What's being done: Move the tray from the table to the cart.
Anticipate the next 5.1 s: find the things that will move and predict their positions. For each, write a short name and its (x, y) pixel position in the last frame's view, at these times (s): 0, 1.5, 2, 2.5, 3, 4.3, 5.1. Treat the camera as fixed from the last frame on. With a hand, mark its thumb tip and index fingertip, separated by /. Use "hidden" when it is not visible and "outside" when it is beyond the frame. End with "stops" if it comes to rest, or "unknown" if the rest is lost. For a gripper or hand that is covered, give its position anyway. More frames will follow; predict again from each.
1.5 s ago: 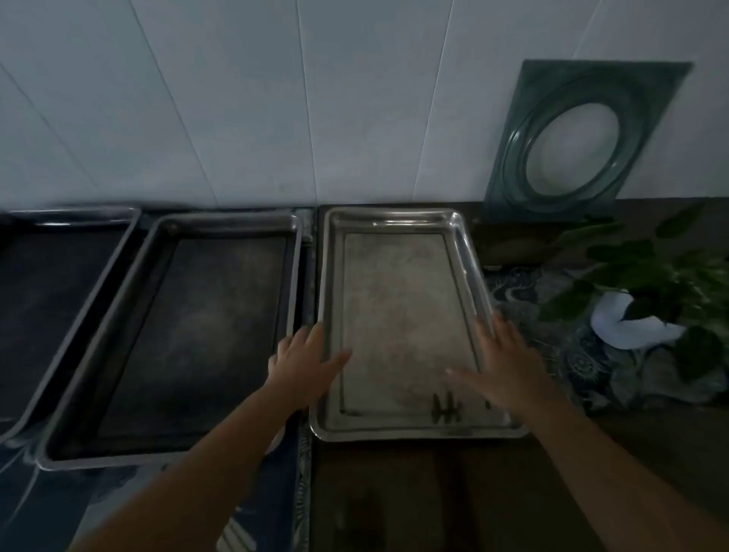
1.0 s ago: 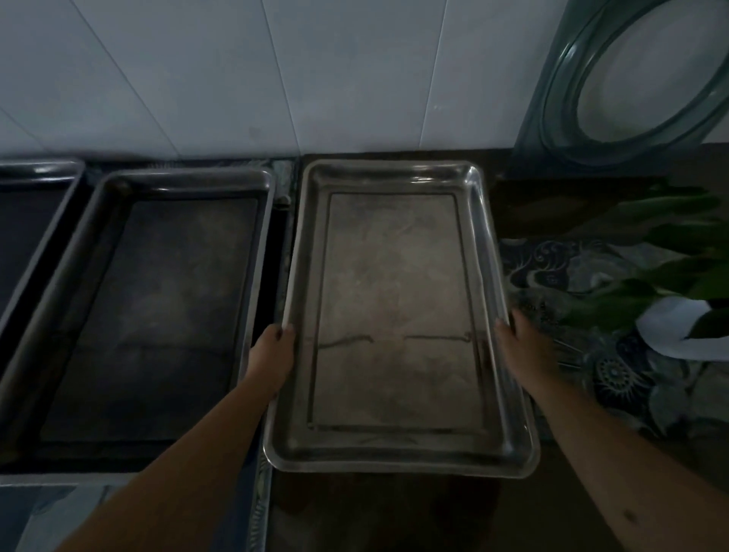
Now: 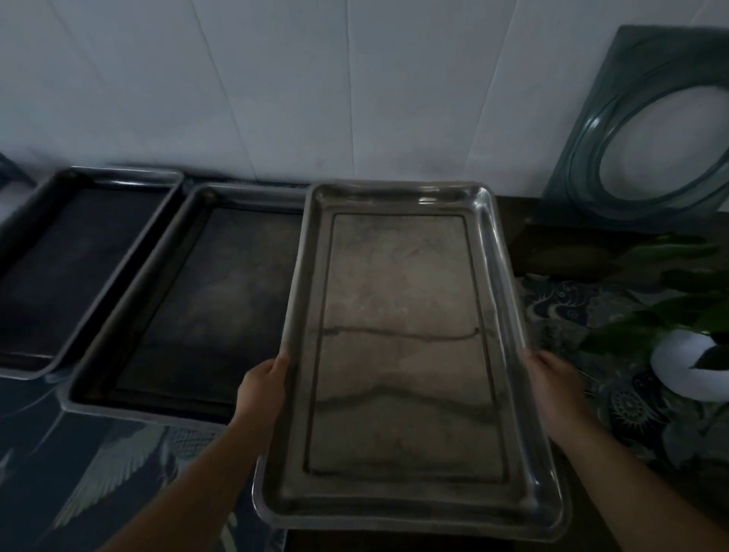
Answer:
shiny steel tray: (402, 339) outside outside outside outside outside outside
right hand: (522, 349)/(516, 368) outside outside outside outside outside outside

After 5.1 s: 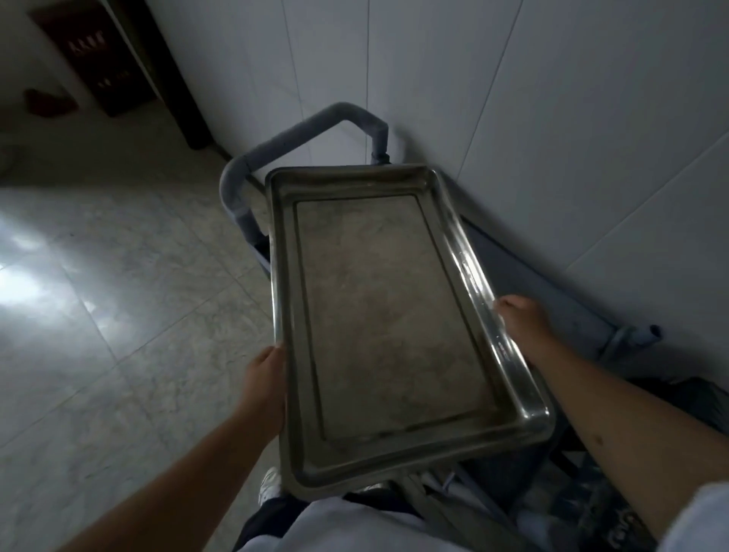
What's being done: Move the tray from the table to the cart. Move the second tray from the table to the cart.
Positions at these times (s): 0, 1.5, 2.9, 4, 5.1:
shiny steel tray: (385, 310) (404, 300) (444, 284) (439, 257) (439, 257)
left hand: (289, 345)/(302, 356) (315, 295)/(312, 302) (367, 321)/(361, 333) outside unknown
right hand: (495, 307)/(493, 317) (503, 444)/(491, 435) (546, 381)/(566, 395) outside unknown

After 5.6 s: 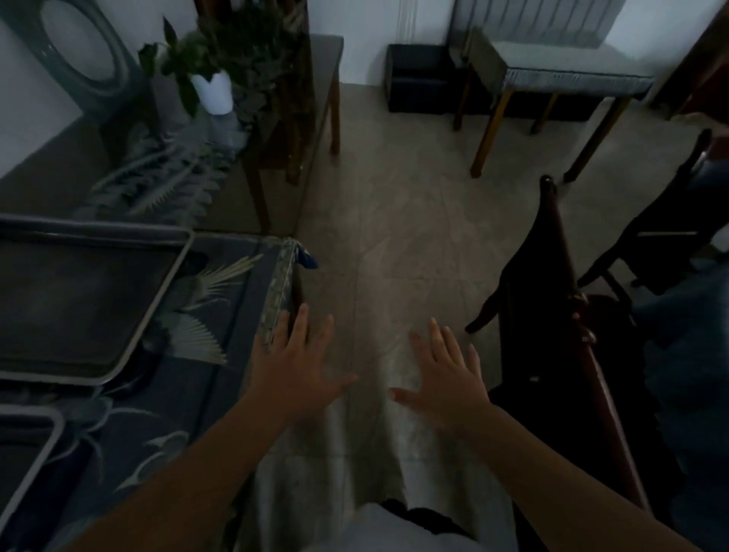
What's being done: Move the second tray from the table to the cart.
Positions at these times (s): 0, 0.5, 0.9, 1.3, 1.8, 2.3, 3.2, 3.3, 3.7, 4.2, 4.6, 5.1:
dark metal tray with worn center: (66, 302) (66, 302) (66, 302) (66, 302) (66, 302) (52, 290) (71, 274) (69, 271) (57, 314) (160, 465) outside outside
left hand: (356, 372)/(327, 310) (311, 260)/(274, 235) (205, 236)/(153, 234) (124, 272)/(58, 306) (75, 313)/(16, 359) (20, 370)/(49, 373) (66, 357)/(95, 353) (68, 354)/(95, 350) (121, 399)/(154, 386) (337, 503)/(344, 474) (548, 551)/(523, 523) outside
right hand: (386, 388)/(414, 325) (338, 266)/(344, 227) (233, 231)/(225, 205) (158, 236)/(129, 221) (132, 243)/(110, 227) (126, 225)/(145, 236) (148, 207)/(160, 220) (143, 201)/(156, 212) (118, 220)/(138, 231) (144, 320)/(173, 322) (220, 454)/(245, 439) outside

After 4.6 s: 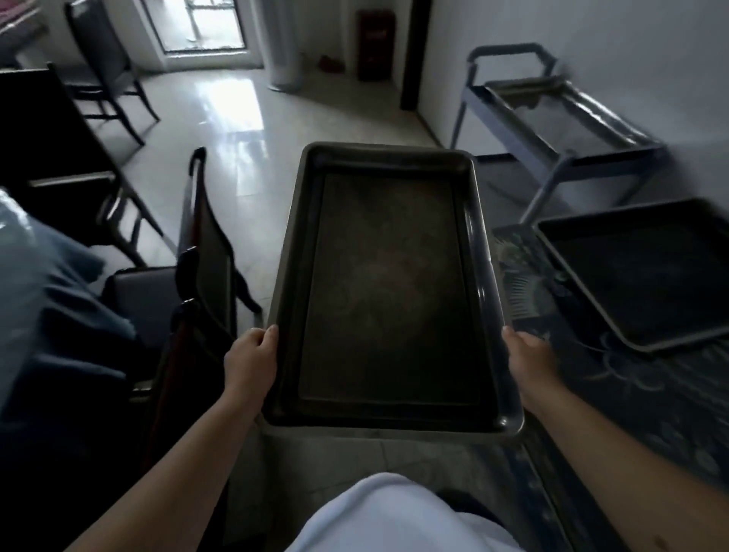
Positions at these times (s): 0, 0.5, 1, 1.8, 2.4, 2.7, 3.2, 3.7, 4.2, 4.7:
dark metal tray with worn center: (390, 285) (351, 247) (336, 204) (376, 156) (412, 153) (417, 150) (432, 161) (460, 180) (478, 195) (486, 198)
left hand: (272, 324)/(281, 343) (263, 286)/(275, 302) (260, 223)/(270, 237) (313, 134)/(312, 144) (363, 115)/(358, 126) (377, 108)/(368, 114) (401, 119)/(393, 124) (424, 144)/(417, 150) (441, 159)/(437, 166) (444, 167)/(445, 171)
right hand: (504, 328)/(495, 350) (446, 253)/(450, 277) (414, 203)/(411, 220) (423, 168)/(416, 179) (436, 163)/(432, 171) (424, 161)/(415, 169) (442, 171)/(435, 180) (473, 193)/(464, 198) (489, 213)/(485, 211) (502, 213)/(501, 218)

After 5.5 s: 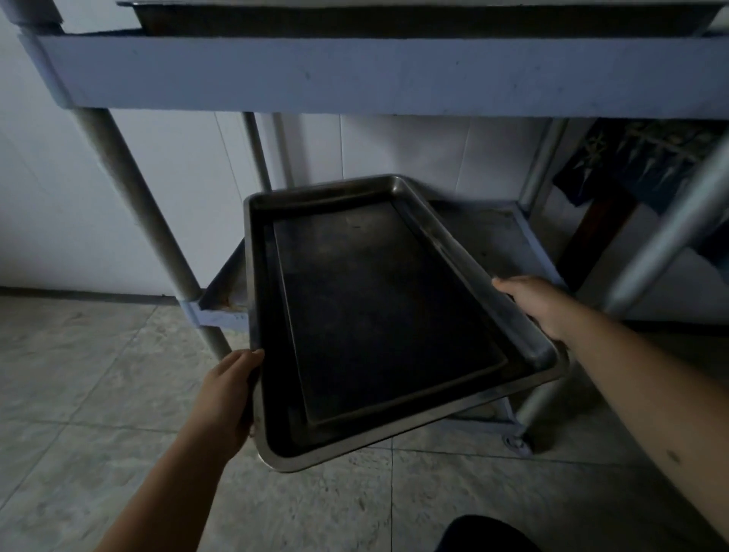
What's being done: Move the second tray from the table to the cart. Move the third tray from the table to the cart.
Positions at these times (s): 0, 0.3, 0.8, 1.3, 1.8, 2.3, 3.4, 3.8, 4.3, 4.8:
dark metal tray with worn center: (374, 302) (378, 307) (385, 307) (366, 287) (378, 261) (373, 243) (397, 257) stops
left hand: (260, 354)/(278, 361) (260, 356)/(276, 361) (290, 359)/(308, 367) (363, 355)/(374, 358) (368, 304)/(373, 315) (405, 289)/(406, 297) (383, 412)/(365, 360) (369, 421)/(339, 354) (502, 314)/(335, 157) unknown
right hand: (489, 279)/(488, 288) (547, 331)/(572, 319) (550, 364)/(549, 380) (538, 294)/(524, 316) (521, 317)/(516, 326) (533, 283)/(533, 291) (408, 424)/(419, 396) (379, 450)/(411, 370) (549, 356)/(557, 244) unknown

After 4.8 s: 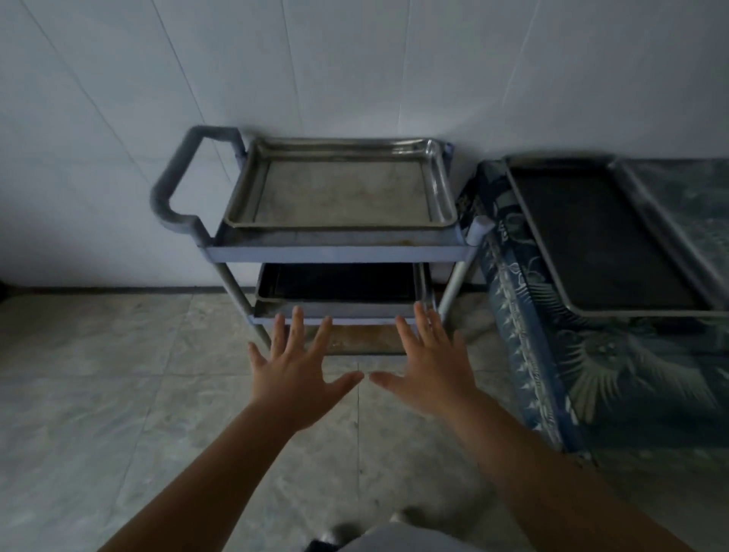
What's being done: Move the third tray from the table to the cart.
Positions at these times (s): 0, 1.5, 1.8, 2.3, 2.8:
left hand: (360, 372)/(325, 312) outside outside outside/(668, 270) (647, 285)/(592, 262)
right hand: (369, 371)/(400, 312) outside outside outside (702, 289)/(689, 257)

